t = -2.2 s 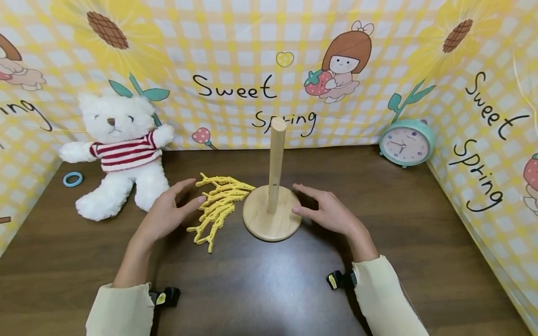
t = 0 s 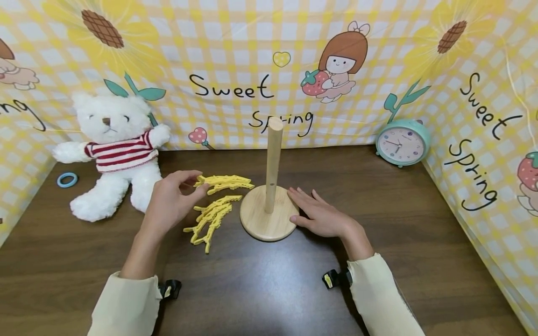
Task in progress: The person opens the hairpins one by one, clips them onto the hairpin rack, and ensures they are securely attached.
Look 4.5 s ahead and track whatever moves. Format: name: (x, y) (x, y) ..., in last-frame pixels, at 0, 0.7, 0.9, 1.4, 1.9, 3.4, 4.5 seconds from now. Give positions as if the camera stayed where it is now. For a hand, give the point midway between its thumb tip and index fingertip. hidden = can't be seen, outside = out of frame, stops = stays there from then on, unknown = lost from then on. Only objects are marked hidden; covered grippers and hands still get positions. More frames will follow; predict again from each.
yellow hair clip: (224, 180) (228, 172) (229, 175) (237, 174) (253, 175) (262, 176) (263, 177)
left hand: (197, 179) (199, 181) (197, 185) (211, 188) (225, 185) (230, 183) (198, 171)

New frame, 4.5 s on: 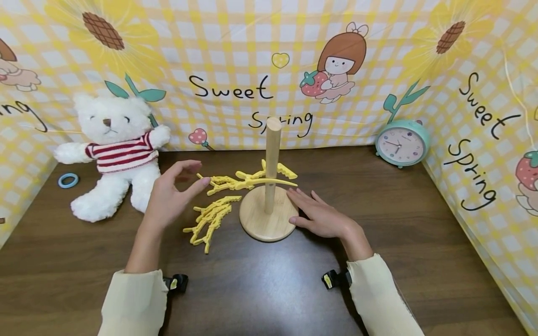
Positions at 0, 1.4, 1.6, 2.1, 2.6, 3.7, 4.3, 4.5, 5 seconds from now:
yellow hair clip: (219, 179) (216, 181) (217, 181) (214, 166) (217, 160) (220, 144) (232, 159) (240, 159) (257, 165)
left hand: (197, 172) (194, 180) (194, 180) (190, 168) (197, 165) (194, 156) (206, 167) (212, 167) (228, 168)

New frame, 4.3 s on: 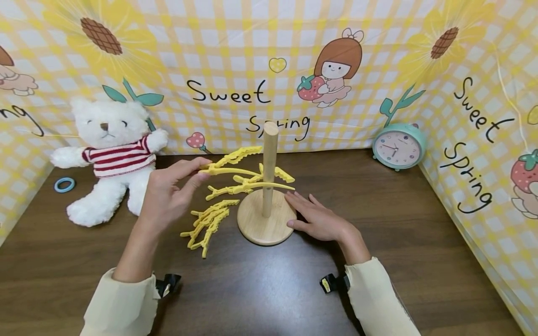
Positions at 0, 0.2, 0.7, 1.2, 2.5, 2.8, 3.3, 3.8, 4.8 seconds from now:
yellow hair clip: (230, 162) (237, 162) (254, 168) (259, 171) (260, 175) stops
left hand: (203, 170) (209, 170) (225, 172) (233, 175) (234, 182) (234, 181) (226, 183) (208, 177) (201, 185)

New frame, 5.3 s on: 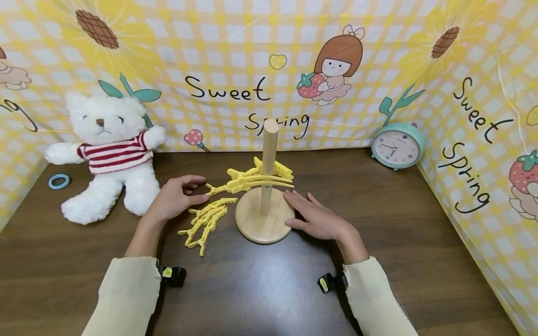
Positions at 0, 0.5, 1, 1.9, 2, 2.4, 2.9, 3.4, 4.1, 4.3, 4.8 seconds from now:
yellow hair clip: (226, 189) (226, 189) (226, 188) (227, 168) (227, 165) (225, 159) (219, 150) (226, 158) (233, 156) (238, 159) (250, 165)
left hand: (200, 188) (202, 188) (203, 188) (203, 174) (202, 171) (198, 162) (189, 150) (195, 158) (204, 163) (210, 164) (220, 173)

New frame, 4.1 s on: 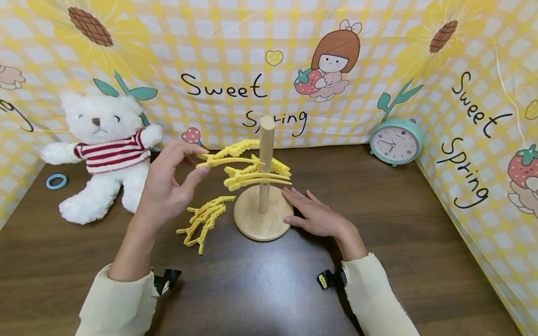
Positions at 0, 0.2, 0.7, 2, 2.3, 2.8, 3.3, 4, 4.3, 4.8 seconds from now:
yellow hair clip: (230, 154) (235, 157) (247, 163) (256, 169) stops
left hand: (201, 162) (206, 163) (216, 171) (227, 175) (225, 176) (224, 176) (210, 177) (189, 193) (187, 203) (189, 213)

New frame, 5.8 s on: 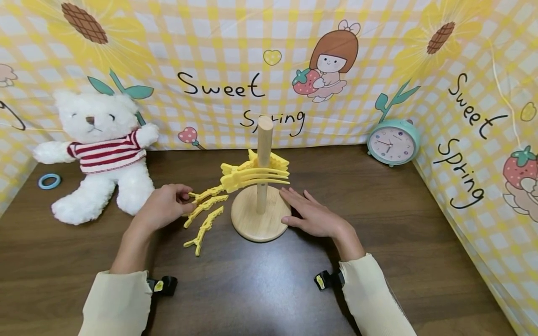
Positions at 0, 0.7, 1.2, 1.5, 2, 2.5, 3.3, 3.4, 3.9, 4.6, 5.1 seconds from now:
yellow hair clip: (211, 192) (207, 179) (209, 157) (205, 147) (212, 152) (227, 157) (249, 158) (250, 157) (252, 156) (257, 162) (256, 163)
left hand: (188, 199) (184, 178) (179, 164) (173, 160) (181, 167) (196, 168) (220, 166) (221, 166) (222, 166) (227, 168) (226, 169)

